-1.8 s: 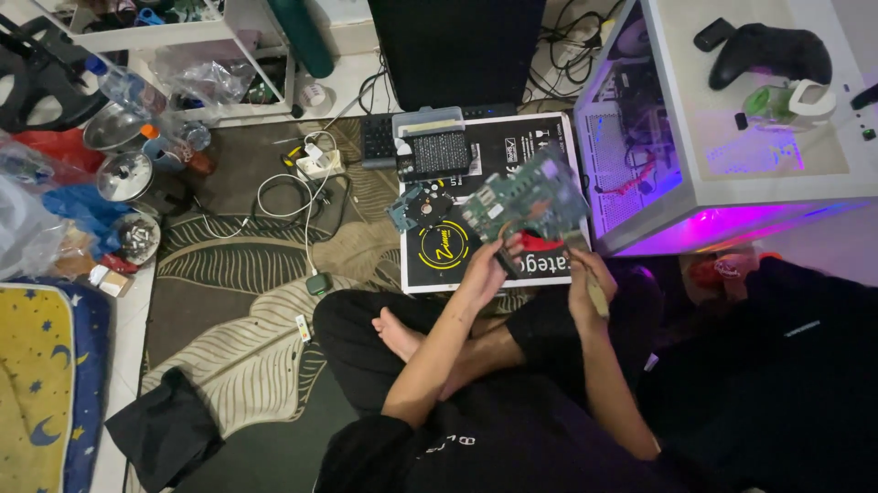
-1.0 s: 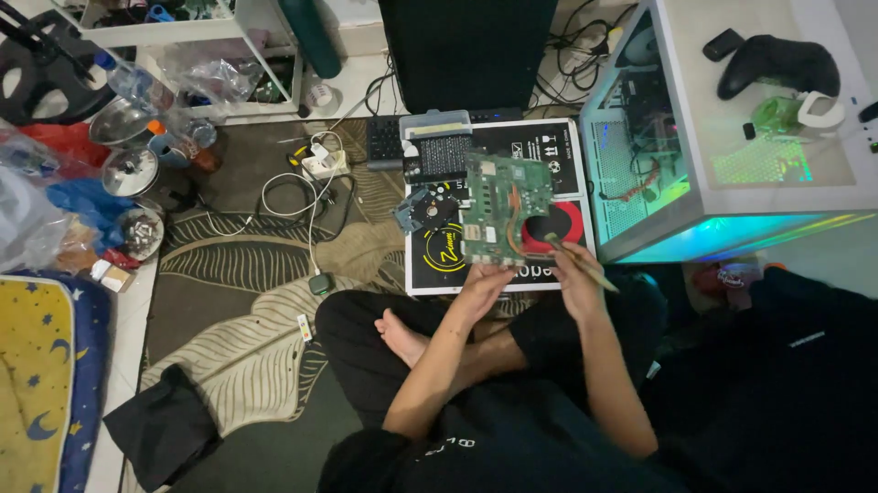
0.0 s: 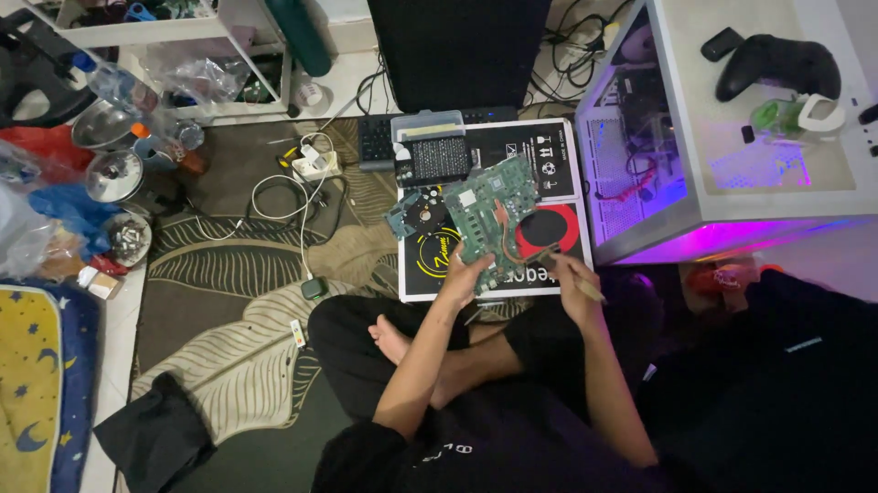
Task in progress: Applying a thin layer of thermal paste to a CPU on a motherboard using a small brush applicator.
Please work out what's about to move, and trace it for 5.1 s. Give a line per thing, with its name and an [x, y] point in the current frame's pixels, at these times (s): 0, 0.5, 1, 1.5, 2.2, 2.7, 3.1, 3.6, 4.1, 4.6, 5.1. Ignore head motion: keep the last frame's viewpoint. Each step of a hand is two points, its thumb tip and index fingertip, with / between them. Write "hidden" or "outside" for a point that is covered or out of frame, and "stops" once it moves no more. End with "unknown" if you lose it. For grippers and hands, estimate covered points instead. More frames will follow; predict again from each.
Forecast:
small wooden-handled brush: [576, 278] [572, 272] [565, 280] [566, 275] [573, 271] [570, 277] [568, 273] [567, 268] [565, 265] [561, 266] [570, 272]
right hand: [558, 263]/[549, 257] [557, 263]/[546, 256] [542, 270]/[547, 253] [544, 269]/[545, 257] [551, 259]/[546, 254] [542, 265]/[536, 261] [544, 255]/[539, 253] [548, 252]/[543, 246] [549, 247]/[534, 252] [540, 248]/[531, 251] [552, 256]/[541, 258]

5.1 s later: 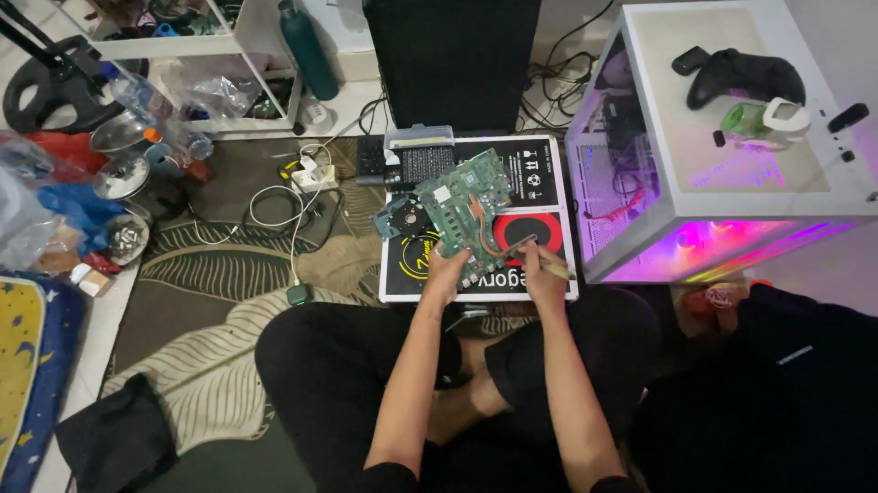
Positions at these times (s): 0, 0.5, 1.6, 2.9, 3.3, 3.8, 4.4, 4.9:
green laptop motherboard: [466, 212] [468, 214] [472, 217] [485, 212] [468, 201] [461, 194] [464, 191] [455, 191]
small wooden-handled brush: [547, 263] [547, 263] [549, 267] [570, 271] [546, 262] [545, 248] [549, 248] [538, 250]
left hand: [475, 252]/[465, 240] [470, 248]/[462, 238] [459, 244]/[453, 234] [472, 244]/[467, 236] [467, 231]/[463, 228] [459, 235]/[456, 217] [462, 226]/[456, 214] [454, 231]/[449, 222]
right hand: [530, 246]/[519, 249] [532, 245]/[521, 248] [533, 250]/[523, 255] [551, 246]/[536, 245] [526, 247]/[515, 245] [524, 237]/[516, 233] [530, 235]/[518, 234] [515, 233]/[510, 228]

